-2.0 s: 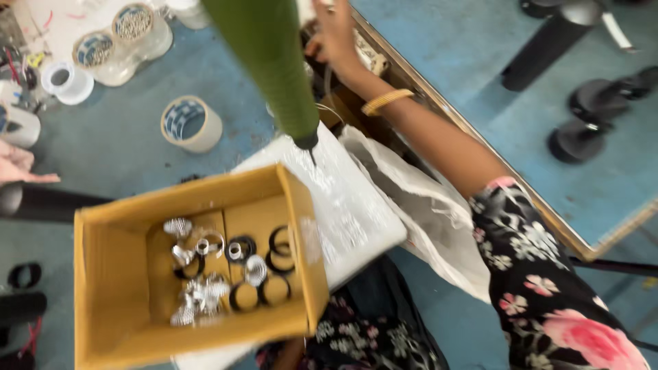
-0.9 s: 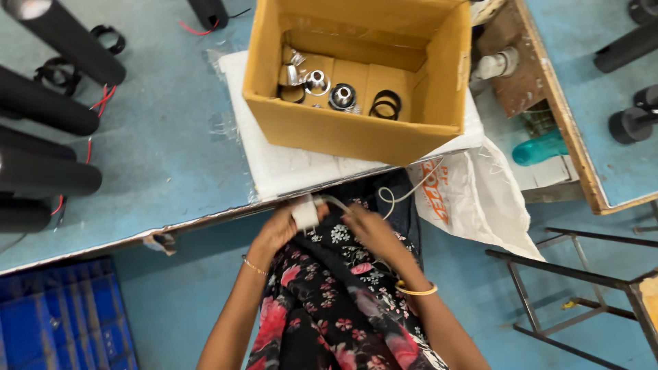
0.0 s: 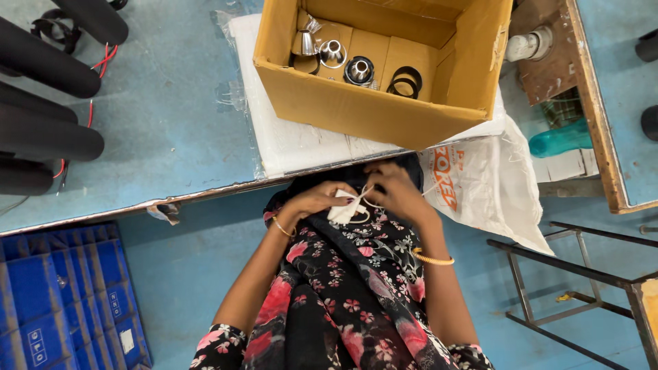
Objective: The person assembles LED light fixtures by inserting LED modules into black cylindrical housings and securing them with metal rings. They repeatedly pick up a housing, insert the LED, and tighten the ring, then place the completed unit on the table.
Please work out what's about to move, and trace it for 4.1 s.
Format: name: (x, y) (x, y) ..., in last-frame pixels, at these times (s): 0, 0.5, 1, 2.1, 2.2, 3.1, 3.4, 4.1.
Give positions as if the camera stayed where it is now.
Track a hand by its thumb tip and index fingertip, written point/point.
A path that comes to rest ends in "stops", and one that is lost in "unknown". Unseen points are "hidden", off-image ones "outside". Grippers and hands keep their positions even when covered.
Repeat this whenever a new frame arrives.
white charger with cable: (344, 208) (337, 193) (331, 180) (343, 174) (348, 179) (338, 182) (331, 182) (336, 188)
left hand: (352, 200)/(357, 198) (315, 162)/(319, 157) (323, 163)/(336, 157) (339, 159)/(341, 154) (351, 167)/(354, 166) (332, 154)/(346, 158) (319, 151)/(338, 156) (346, 173)/(348, 169)
right hand: (370, 195)/(372, 190) (328, 208)/(334, 205) (354, 170)/(351, 166) (364, 187)/(368, 187) (367, 178)/(367, 176) (355, 177)/(356, 174) (347, 181)/(347, 176) (342, 185)/(348, 179)

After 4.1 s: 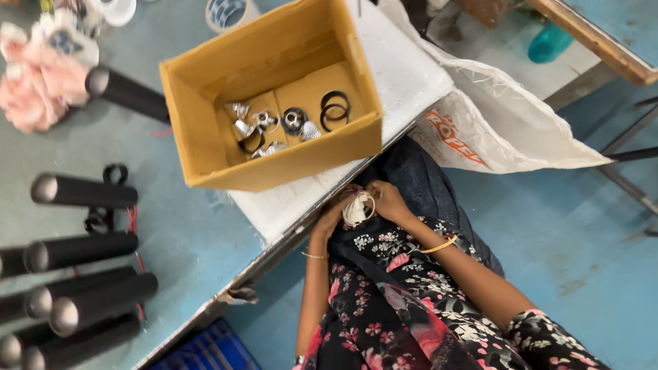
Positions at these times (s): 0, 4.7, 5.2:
left hand: (356, 193)/(359, 187) (597, 67)/(602, 60) (564, 80)/(568, 73)

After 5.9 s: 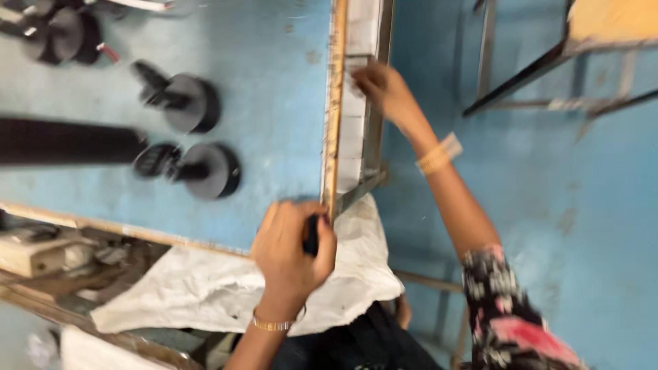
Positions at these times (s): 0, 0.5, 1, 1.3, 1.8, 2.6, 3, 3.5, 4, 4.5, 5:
left hand: (321, 217)/(321, 211) (363, 161)/(364, 157) outside outside outside outside outside outside outside outside outside
right hand: (356, 79)/(349, 74) (376, 297)/(369, 298) (346, 338)/(341, 341) (339, 369)/(335, 366) outside outside outside outside outside outside outside

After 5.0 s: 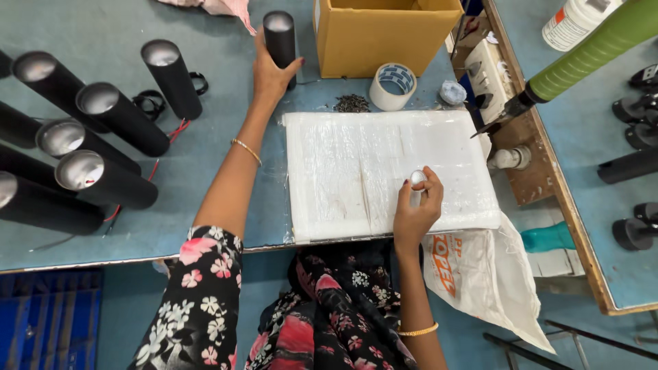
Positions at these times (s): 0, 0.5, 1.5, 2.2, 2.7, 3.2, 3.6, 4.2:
silver cone reflector: (418, 179) (421, 182) (353, 235) (356, 233) stops
black cylindrical lamp housing: (281, 46) (354, 223) (353, 238) (353, 236) (353, 232) stops
left hand: (303, 57)/(265, 28) (360, 242)/(362, 200) (363, 259)/(367, 222) (359, 259)/(369, 217) stops
right hand: (407, 182)/(415, 186) (408, 186)/(423, 171) (368, 254)/(363, 224) (382, 250)/(353, 217) (391, 246)/(351, 216) (386, 244)/(347, 217) (394, 255)/(353, 224) (390, 250)/(348, 225)

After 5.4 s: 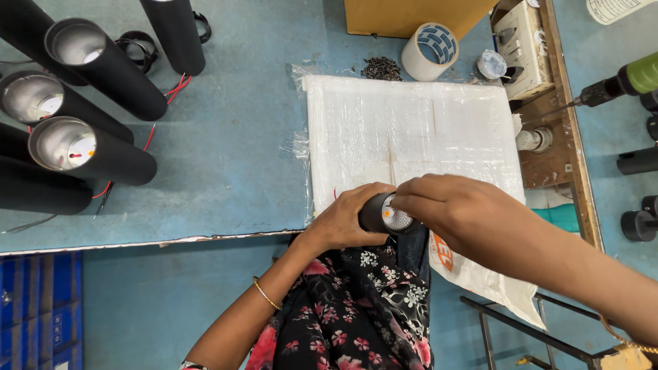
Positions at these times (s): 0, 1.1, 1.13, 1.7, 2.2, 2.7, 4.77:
silver cone reflector: (397, 213) (398, 216) (398, 215) (400, 209) (401, 196) (387, 215) hidden
black cylindrical lamp housing: (381, 214) (383, 216) (383, 215) (384, 214) (389, 200) (383, 216) hidden
left hand: (385, 240)/(395, 193) (385, 245)/(397, 194) (385, 244)/(397, 194) (385, 242)/(395, 191) (393, 224)/(388, 183) (366, 234)/(383, 190) (370, 188)/(370, 150)
right hand: (422, 225)/(395, 203) (411, 232)/(398, 201) (412, 233)/(395, 200) (418, 222)/(400, 200) (408, 215)/(419, 179) (366, 234)/(364, 200) (248, 41)/(244, 25)

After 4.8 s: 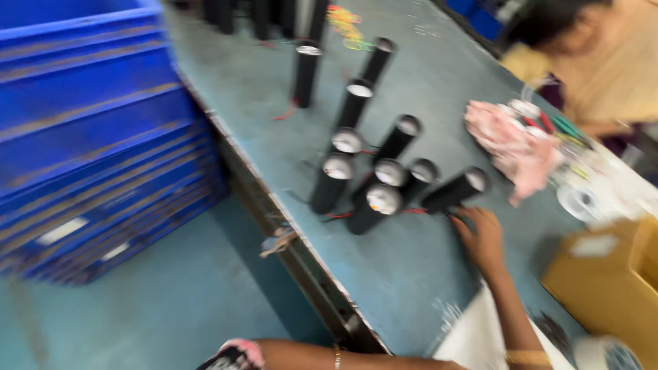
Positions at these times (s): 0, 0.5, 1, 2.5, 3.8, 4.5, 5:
black retaining ring: (455, 211) (484, 300) outside outside outside outside outside
right hand: (455, 225)/(461, 216) (535, 306)/(549, 290) outside outside outside outside outside

